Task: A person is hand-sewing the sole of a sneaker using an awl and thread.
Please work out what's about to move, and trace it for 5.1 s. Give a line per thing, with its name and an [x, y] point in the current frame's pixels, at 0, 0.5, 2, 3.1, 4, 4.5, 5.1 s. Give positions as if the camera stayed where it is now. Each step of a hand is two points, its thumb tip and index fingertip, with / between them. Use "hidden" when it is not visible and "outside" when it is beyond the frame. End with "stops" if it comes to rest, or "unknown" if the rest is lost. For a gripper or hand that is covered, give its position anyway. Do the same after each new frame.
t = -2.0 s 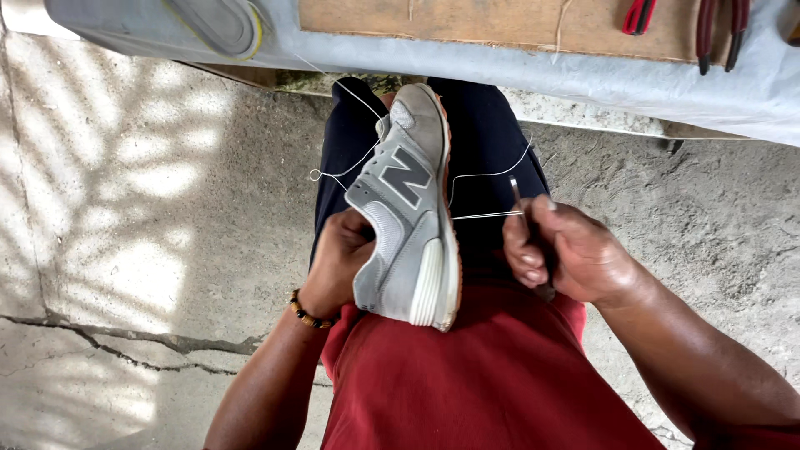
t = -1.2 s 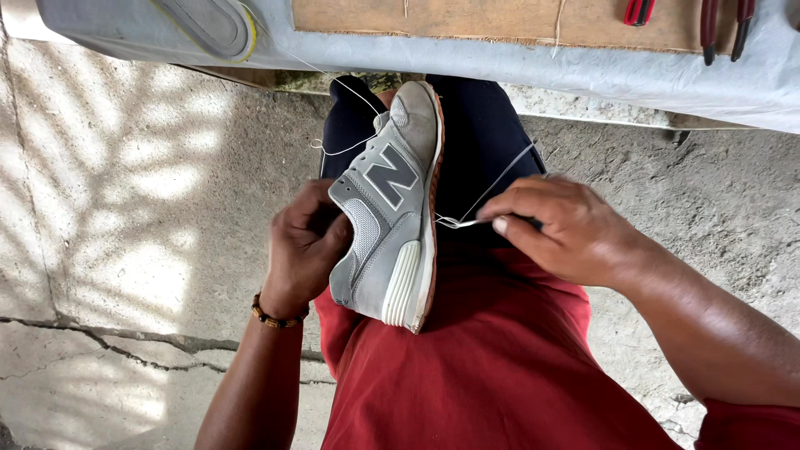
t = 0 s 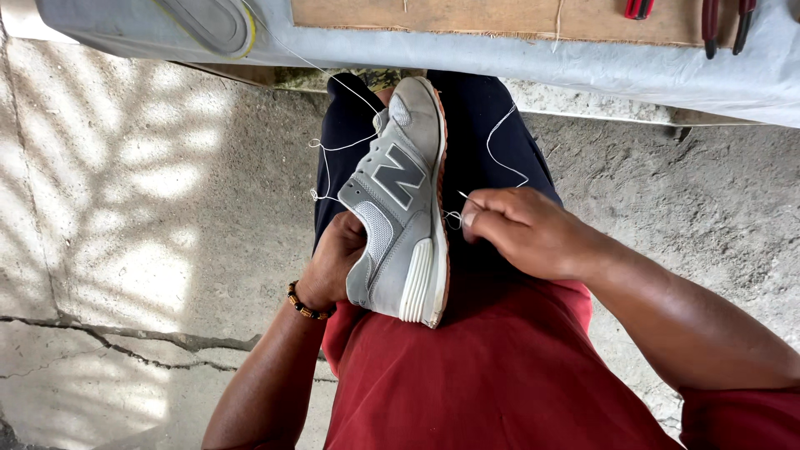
wooden-handled awl: [475, 202] [469, 250] [492, 229] [499, 242] [485, 235] [478, 229] [504, 212]
white sewing thread: [494, 160] [487, 179] [485, 171] stops
left hand: [407, 231]/[404, 247] [394, 225]/[386, 234] [352, 214]/[337, 214] [408, 242]/[409, 232] [408, 255]/[405, 253] [407, 250]/[407, 222] [370, 223]/[377, 224]
right hand: [466, 218]/[474, 240] [440, 255]/[473, 272] [450, 253]/[461, 234] [504, 258]/[474, 227] [497, 243]/[460, 232] [465, 238]/[433, 235] [497, 227]/[472, 210]

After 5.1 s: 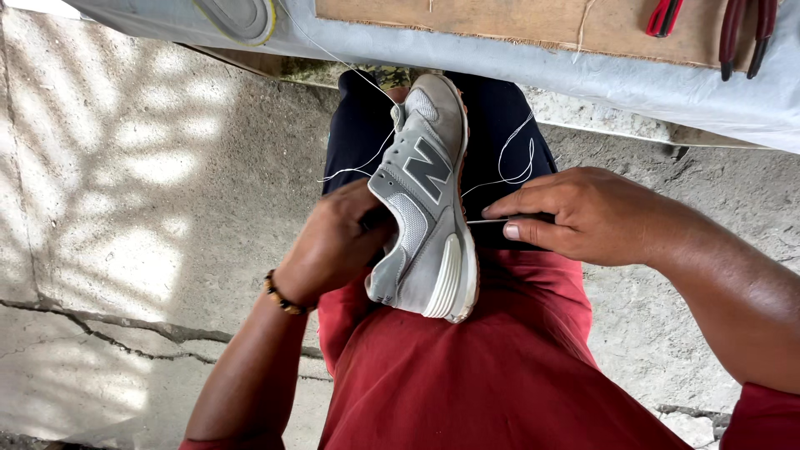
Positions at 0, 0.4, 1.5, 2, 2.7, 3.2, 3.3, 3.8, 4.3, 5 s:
wooden-handled awl: [519, 219] [521, 214] [505, 228] [509, 230] [539, 251] [522, 227] [516, 215] [538, 223] [686, 208] [720, 238]
white sewing thread: [501, 179] [500, 179] [503, 181] [502, 180] [500, 223] [478, 214] [478, 207] [485, 216] [507, 188] [514, 172]
left hand: [382, 222]/[389, 223] [402, 236]/[411, 235] [367, 245]/[373, 253] [439, 227]/[450, 228] [433, 226]/[435, 230] [345, 196]/[329, 215] [351, 196]/[337, 203] [398, 223]/[410, 207] [408, 254]/[414, 225] [412, 250]/[420, 231]
right hand: [511, 233]/[485, 215] [513, 227]/[491, 211] [485, 251]/[477, 237] [491, 259]/[475, 231] [534, 234]/[513, 259] [506, 226]/[490, 213] [512, 218]/[500, 208] [521, 218]/[503, 212] [693, 212]/[658, 188] outside/[759, 211]

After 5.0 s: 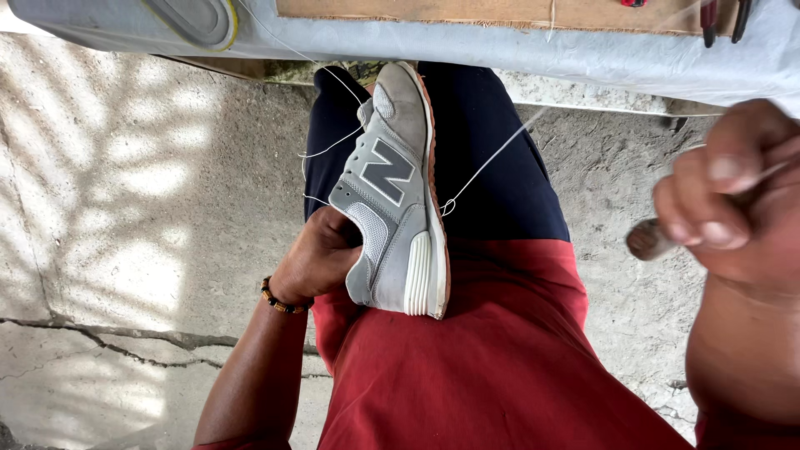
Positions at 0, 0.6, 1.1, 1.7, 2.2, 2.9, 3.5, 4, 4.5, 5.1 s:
wooden-handled awl: [694, 215] [570, 239] [466, 262] [471, 244] [527, 217] [510, 216] [497, 246] [488, 236] [475, 231] [510, 204]
white sewing thread: [488, 160] [477, 225] [477, 221] [486, 207] [462, 210] [474, 220] [466, 224] [466, 224] [466, 224] [472, 216]
left hand: [391, 247]/[398, 228] [365, 247]/[379, 199] [405, 232]/[399, 256] [354, 229]/[349, 238] [332, 223]/[328, 214] [388, 268]/[397, 240] [387, 272]/[395, 245] [401, 277]/[398, 266] [400, 270]/[400, 261] [358, 232]/[368, 225]
right hand: [796, 146]/[732, 185] [563, 218]/[565, 252] [458, 266]/[481, 288] [433, 280]/[470, 265] [481, 223]/[499, 214] [530, 239]/[492, 198] [504, 261]/[472, 233] [514, 242]/[473, 232] [466, 237]/[436, 237] [499, 221]/[476, 212]

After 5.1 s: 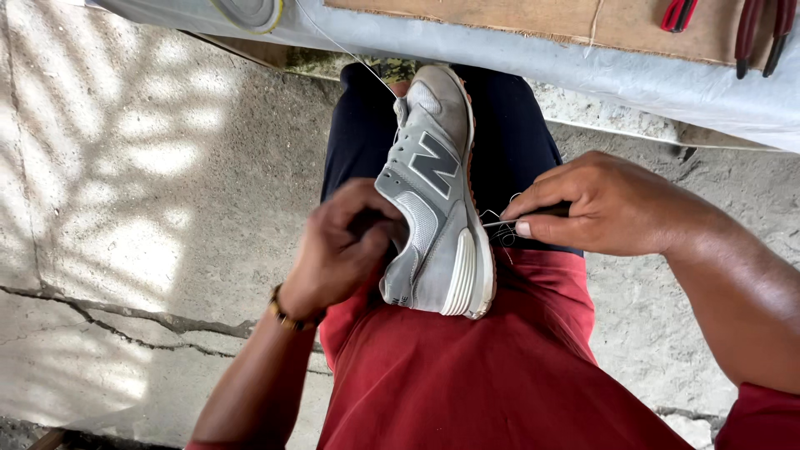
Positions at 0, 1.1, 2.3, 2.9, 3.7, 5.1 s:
wooden-handled awl: [538, 214] [511, 233] [561, 268] [532, 229] [671, 234] [576, 257]
white sewing thread: [494, 222] [486, 218] [510, 236] [497, 224] [552, 209] [515, 234]
left hand: [385, 227]/[397, 221] [420, 232]/[429, 245] [427, 228]/[431, 234] [368, 215]/[357, 228] [432, 247]/[438, 234] [358, 232]/[345, 254]
right hand: [525, 230]/[501, 218] [492, 252]/[484, 233] [554, 247]/[531, 276] [532, 228]/[511, 222] [673, 232]/[643, 213] [565, 256]/[534, 262]

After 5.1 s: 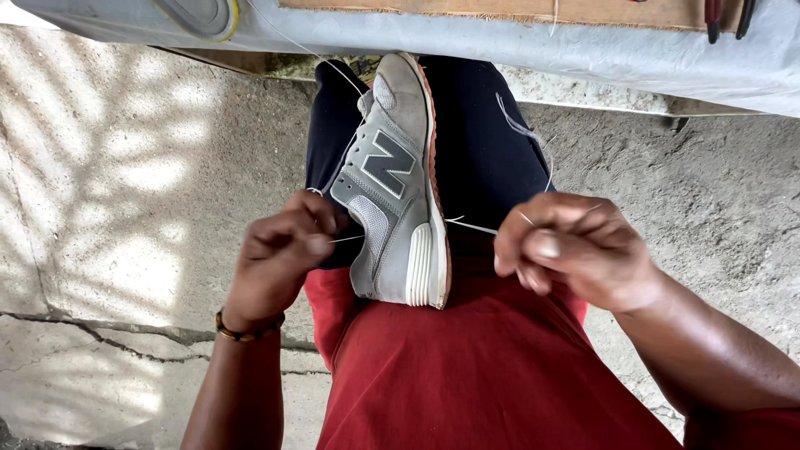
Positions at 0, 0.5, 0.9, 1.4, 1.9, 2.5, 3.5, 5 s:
grey New Balance sneaker: [392, 184] [387, 183] [390, 185] [391, 182] [376, 189] [378, 187] [386, 175] [406, 141]
wooden-handled awl: [544, 244] [466, 232] [473, 237] [526, 175] [507, 195] [496, 237] [499, 295] outside
white sewing thread: [475, 226] [468, 224] [464, 225] [480, 174] [485, 185] stops
left hand: [326, 236]/[316, 258] [363, 232]/[362, 224] [337, 212]/[319, 224] [392, 264]/[372, 251] [360, 268]/[378, 230] [374, 267]/[390, 225] [404, 284]/[412, 240] [473, 156]/[464, 106]
right hand: [532, 244]/[504, 251] [424, 256]/[456, 240] [429, 258]/[467, 245] [515, 152]/[518, 125] [518, 215]/[497, 182] [504, 252]/[478, 221] [470, 341]/[475, 240] [524, 8]/outside

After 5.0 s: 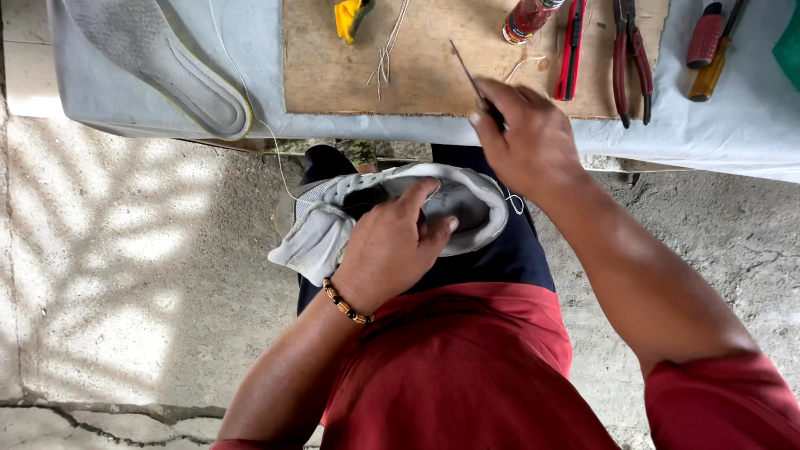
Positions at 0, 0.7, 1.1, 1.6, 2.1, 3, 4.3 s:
wooden-handled awl: [482, 98] [446, 36] [452, 55] stops
white sewing thread: [512, 200] [425, 190] [422, 186] [402, 196] [410, 212] [409, 214] [386, 212]
red utility knife: [570, 50] [570, 50] [575, 27] [617, 48] [474, 208] [454, 198] [452, 198]
left hand: [450, 225]/[439, 185] [440, 227]/[433, 200] [433, 221]/[427, 194] [387, 220]/[398, 210] [398, 227]/[406, 222] [399, 230]/[408, 225] [375, 218]/[390, 220]
right hand: [479, 113]/[476, 82] [443, 85]/[440, 44] [551, 67]/[568, 46] [600, 37]/[606, 74] [511, 226]/[484, 201] [485, 218]/[465, 194] [476, 216]/[479, 211]

